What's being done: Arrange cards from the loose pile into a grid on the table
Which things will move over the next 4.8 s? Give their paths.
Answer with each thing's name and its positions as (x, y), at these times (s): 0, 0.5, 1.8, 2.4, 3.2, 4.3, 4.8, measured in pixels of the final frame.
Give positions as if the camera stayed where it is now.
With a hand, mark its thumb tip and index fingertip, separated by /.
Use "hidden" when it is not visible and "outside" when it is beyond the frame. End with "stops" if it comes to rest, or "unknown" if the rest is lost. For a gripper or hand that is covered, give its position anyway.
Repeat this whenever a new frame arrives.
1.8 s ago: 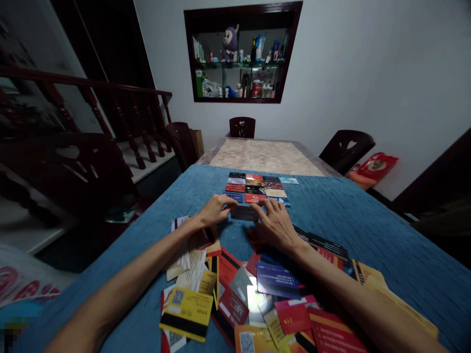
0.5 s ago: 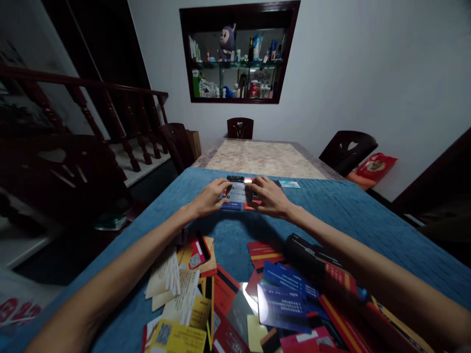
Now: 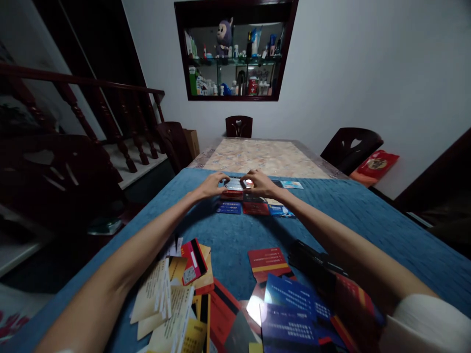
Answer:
left hand: (226, 189)/(230, 183) (226, 188)/(230, 183) (226, 188)/(230, 187) (225, 192)/(228, 190) (201, 224)/(207, 221) (211, 248)/(216, 250) (225, 278)/(214, 261)
right hand: (245, 190)/(240, 183) (242, 189)/(239, 183) (243, 189)/(240, 187) (248, 192)/(244, 191) (215, 242)/(208, 234) (217, 298)/(211, 272) (226, 278)/(223, 265)

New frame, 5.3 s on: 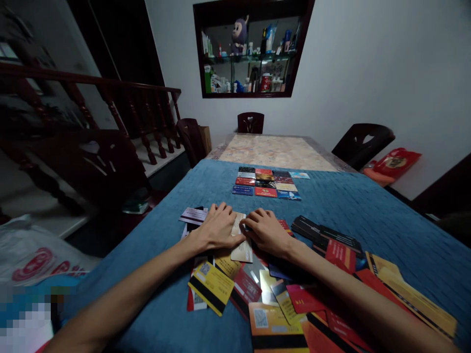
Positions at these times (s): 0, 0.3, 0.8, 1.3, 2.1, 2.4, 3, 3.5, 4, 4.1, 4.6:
black card with gold lettering: hidden hidden hidden hidden (237, 220) (240, 217) (247, 215) stops
left hand: (246, 237)/(235, 224) (247, 234)/(236, 222) (242, 231)/(237, 219) (232, 217)/(241, 215) (236, 212)/(239, 211) (238, 209)/(240, 213) (238, 210)/(241, 213) (239, 218)/(248, 212) (234, 212)/(243, 204) stops
right hand: (246, 231)/(243, 227) (247, 232)/(242, 226) (248, 231)/(242, 222) (250, 228)/(240, 215) (247, 220)/(242, 216) (252, 215)/(246, 214) (258, 211)/(255, 212) (259, 216)/(254, 214) (255, 216)/(251, 203) stops

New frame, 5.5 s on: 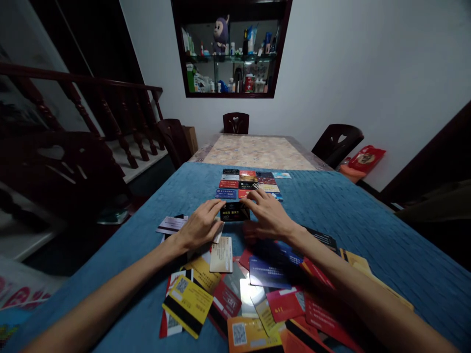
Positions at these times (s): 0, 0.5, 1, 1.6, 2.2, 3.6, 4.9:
black card with gold lettering: (234, 212) (246, 188) (249, 185) stops
left hand: (220, 220)/(229, 205) (235, 194)/(241, 188) (240, 188)/(244, 185) (241, 188)/(245, 185) (242, 188)/(244, 189) (233, 197)/(239, 195) (252, 239)/(248, 235)
right hand: (246, 221)/(240, 203) (255, 193)/(252, 187) (257, 190)/(254, 184) (257, 189)/(254, 185) (258, 189)/(255, 186) (258, 194)/(254, 191) (264, 232)/(260, 231)

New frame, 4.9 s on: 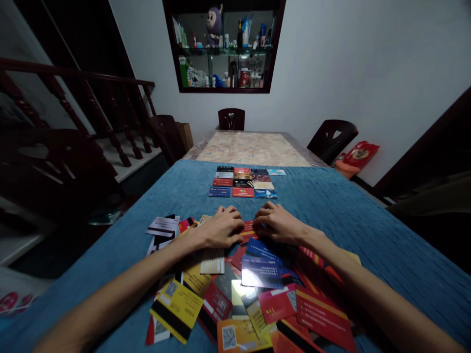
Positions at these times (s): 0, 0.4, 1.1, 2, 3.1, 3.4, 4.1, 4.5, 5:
red card with white text: (249, 227) (248, 228) (245, 217) (243, 215) (243, 209) (243, 207) (226, 179) (222, 178) (222, 181)
left hand: (245, 239)/(241, 234) (242, 237)/(240, 236) (234, 215)/(239, 220) (232, 215)/(240, 215) (231, 212)/(238, 203) (232, 215)/(240, 198) (216, 185)/(220, 178) (213, 181)/(218, 178) (215, 183)/(218, 182)
right hand: (257, 231)/(253, 230) (259, 234)/(254, 231) (259, 219)/(250, 216) (257, 221)/(247, 211) (255, 217)/(249, 203) (254, 217)/(252, 200) (236, 186)/(233, 175) (231, 182)/(230, 177) (231, 185)/(230, 182)

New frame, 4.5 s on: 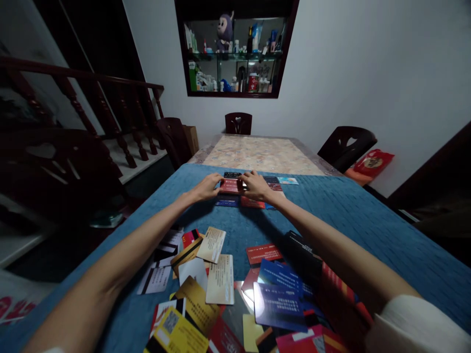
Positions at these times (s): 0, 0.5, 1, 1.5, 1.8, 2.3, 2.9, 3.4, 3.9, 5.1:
lavender card with black stripe: (165, 240) (165, 240) (165, 240) (165, 240) (165, 240) (165, 240) (165, 240) (167, 242) (168, 242) (187, 228)
left hand: (221, 188)/(226, 185) (222, 190)/(225, 189) (222, 192)/(225, 191) (223, 191)/(225, 192) (222, 191)/(225, 191) (211, 191)/(217, 187) (183, 215)/(185, 218) (165, 247)/(172, 232) (170, 250)/(178, 235) (185, 233)/(197, 224)
right hand: (241, 191)/(239, 184) (239, 193)/(238, 190) (239, 194)/(238, 192) (239, 194)/(238, 191) (239, 193)/(238, 191) (240, 196)/(238, 191) (207, 227)/(202, 219) (169, 257)/(174, 236) (172, 254)/(178, 237) (195, 235)/(197, 222)

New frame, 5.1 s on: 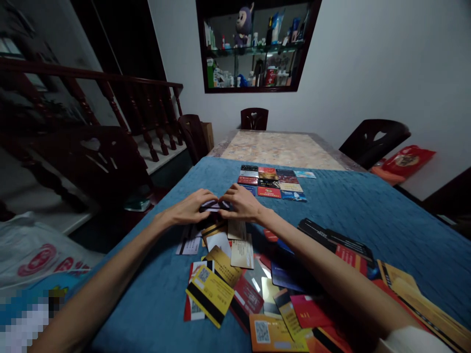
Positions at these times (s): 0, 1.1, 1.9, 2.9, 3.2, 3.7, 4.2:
lavender card with black stripe: (213, 207) (259, 204) (260, 203) (262, 199) (263, 191) (255, 175) (250, 169)
left hand: (210, 212)/(220, 205) (244, 205)/(259, 201) (244, 202)/(255, 197) (248, 201)/(256, 192) (247, 198)/(258, 183) (243, 180)/(251, 172) (240, 172)/(246, 169)
right hand: (219, 213)/(220, 204) (274, 207)/(263, 198) (271, 210)/(267, 196) (273, 204)/(268, 192) (272, 198)/(268, 186) (264, 183)/(261, 171) (258, 173)/(255, 170)

